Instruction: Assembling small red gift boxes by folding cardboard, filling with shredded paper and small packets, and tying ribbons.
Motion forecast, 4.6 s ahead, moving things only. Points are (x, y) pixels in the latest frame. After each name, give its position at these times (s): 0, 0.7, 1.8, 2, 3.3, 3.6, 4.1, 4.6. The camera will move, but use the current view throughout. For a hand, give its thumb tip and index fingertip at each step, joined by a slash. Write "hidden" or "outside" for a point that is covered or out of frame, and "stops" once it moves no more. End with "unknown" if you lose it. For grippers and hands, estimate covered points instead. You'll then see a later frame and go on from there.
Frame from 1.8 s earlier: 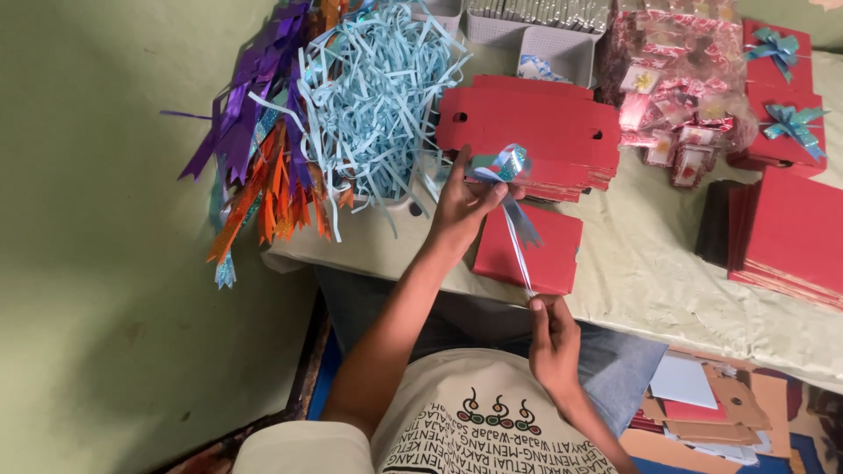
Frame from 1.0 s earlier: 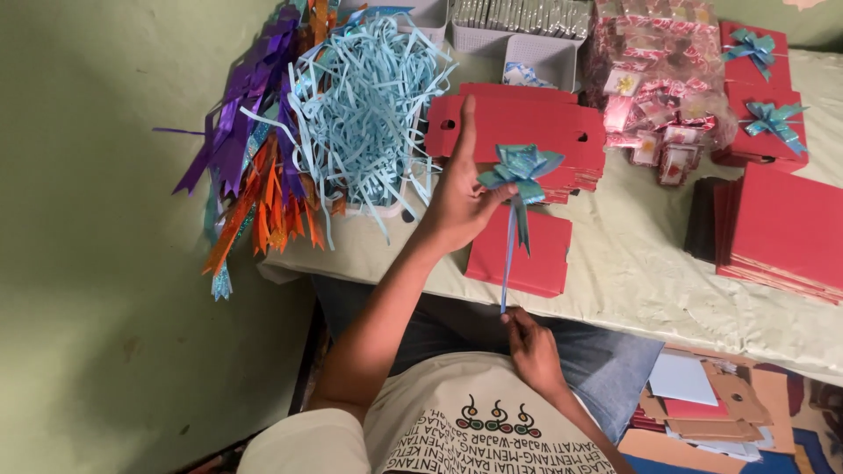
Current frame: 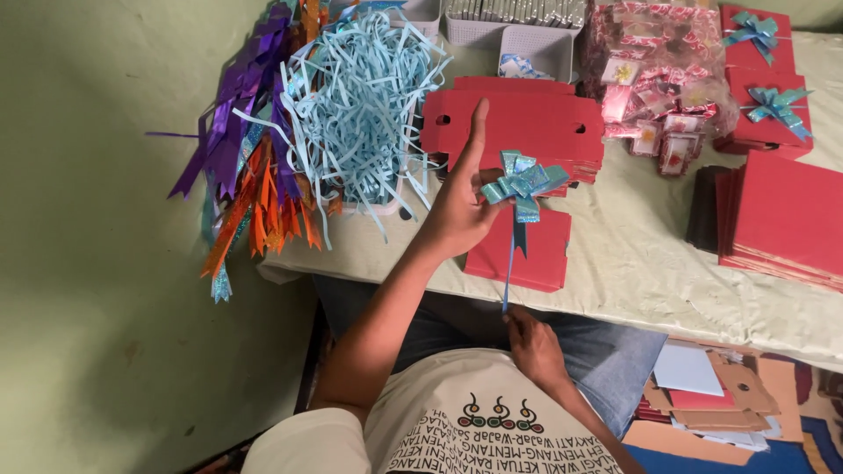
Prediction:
shiny blue ribbon bow: (523, 184) (509, 178) (506, 223) (505, 220) (514, 241) (512, 244) (517, 249) (522, 241)
left hand: (508, 195)/(485, 100) (500, 199)/(467, 140) (484, 224)/(485, 159) (477, 220)/(471, 165) (484, 233)/(492, 201) (482, 238)/(487, 214) (477, 244)/(480, 241) (481, 235)/(479, 247)
right hand: (506, 319)/(505, 322) (516, 313)/(513, 301) (564, 258)/(551, 269) (564, 262)/(550, 276) (559, 283)/(549, 293) (566, 286)/(555, 299) (570, 279)/(563, 299) (565, 273)/(562, 293)

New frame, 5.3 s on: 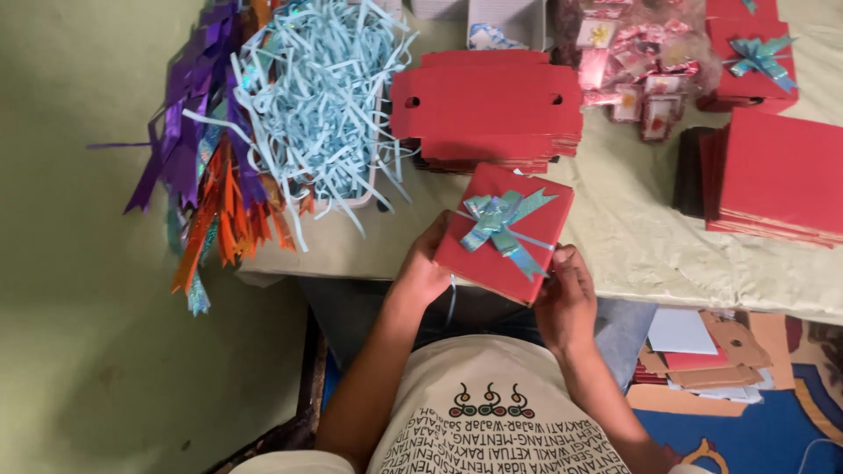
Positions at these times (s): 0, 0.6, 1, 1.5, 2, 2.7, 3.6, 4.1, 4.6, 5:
small red gift box: (504, 233) (502, 226) (504, 222) (492, 206) (488, 191) (485, 175) (527, 204) (516, 220) (513, 233) (512, 237)
shiny blue ribbon bow: (497, 220) (492, 212) (486, 201) (484, 194) (486, 190) (478, 170) (494, 207) (504, 228) (501, 234) (505, 236)
left hand: (453, 217)/(456, 230) (477, 216)/(494, 224) (509, 241)/(521, 245) (494, 252)/(500, 248) (487, 240)/(496, 232) (479, 202)/(484, 210) (510, 217)/(502, 213) (506, 225)/(501, 225) (504, 233)/(499, 232) (500, 229)/(496, 229)
right hand: (560, 255)/(555, 270) (554, 258)/(544, 268) (532, 240)/(528, 257) (501, 217)/(495, 231) (494, 212)/(495, 222) (502, 211)/(509, 205) (526, 226)/(529, 224) (513, 250)/(511, 244) (514, 239)/(512, 236) (520, 245)/(512, 245)

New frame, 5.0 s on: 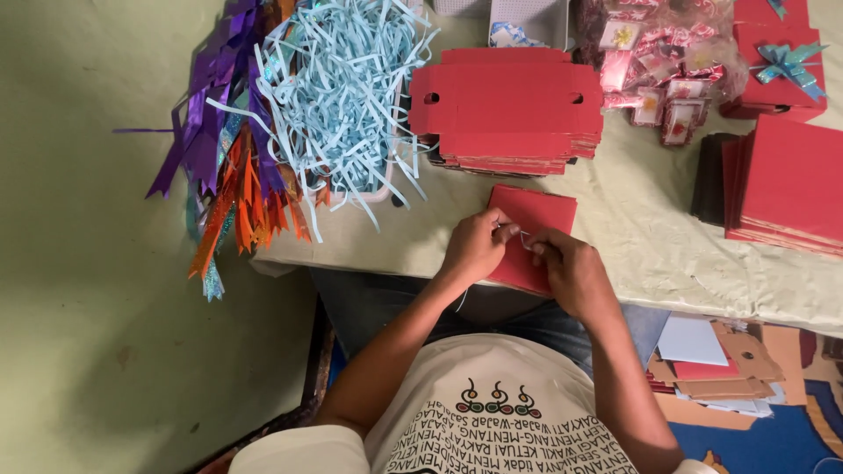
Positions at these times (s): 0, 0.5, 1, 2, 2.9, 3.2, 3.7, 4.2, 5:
shiny blue ribbon bow: (522, 236) (504, 227) (505, 228) (527, 236) (516, 238) (521, 241) (525, 229) (523, 231) (531, 233)
right hand: (536, 245)/(528, 245) (522, 249)/(526, 230) (529, 240)/(532, 225) (534, 230)/(514, 214) (526, 235)/(522, 228) (529, 240)/(526, 231) (537, 230)/(549, 230) (540, 238)/(548, 251) (522, 263)/(534, 266)

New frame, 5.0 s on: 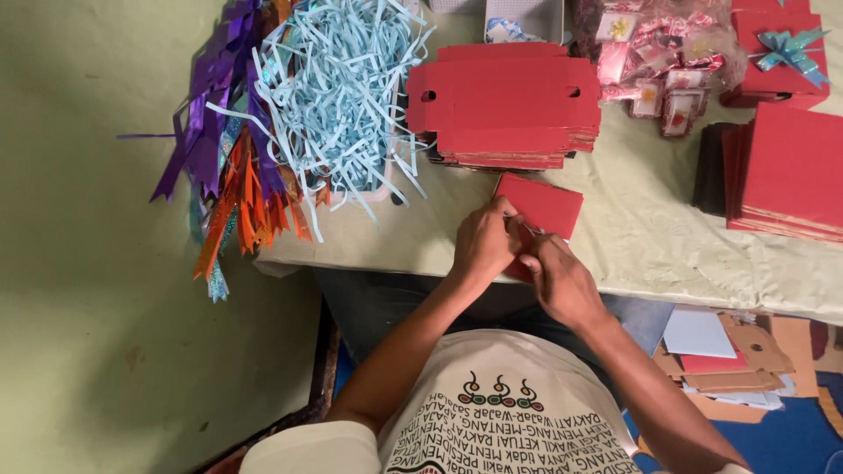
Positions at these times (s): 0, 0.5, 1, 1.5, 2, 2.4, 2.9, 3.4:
left hand: (517, 218)/(513, 218) (527, 221)/(521, 220) (526, 221)/(524, 217) (526, 222)/(521, 210) (529, 222)/(524, 208) (526, 225)/(519, 231) (538, 236)/(540, 232) (538, 232)/(545, 227)
right hand: (521, 258)/(533, 261) (557, 228)/(548, 242) (535, 242)/(538, 228) (540, 254)/(539, 230) (537, 262)/(532, 239) (546, 251)/(533, 234) (547, 254)/(539, 250) (543, 258)/(536, 249)

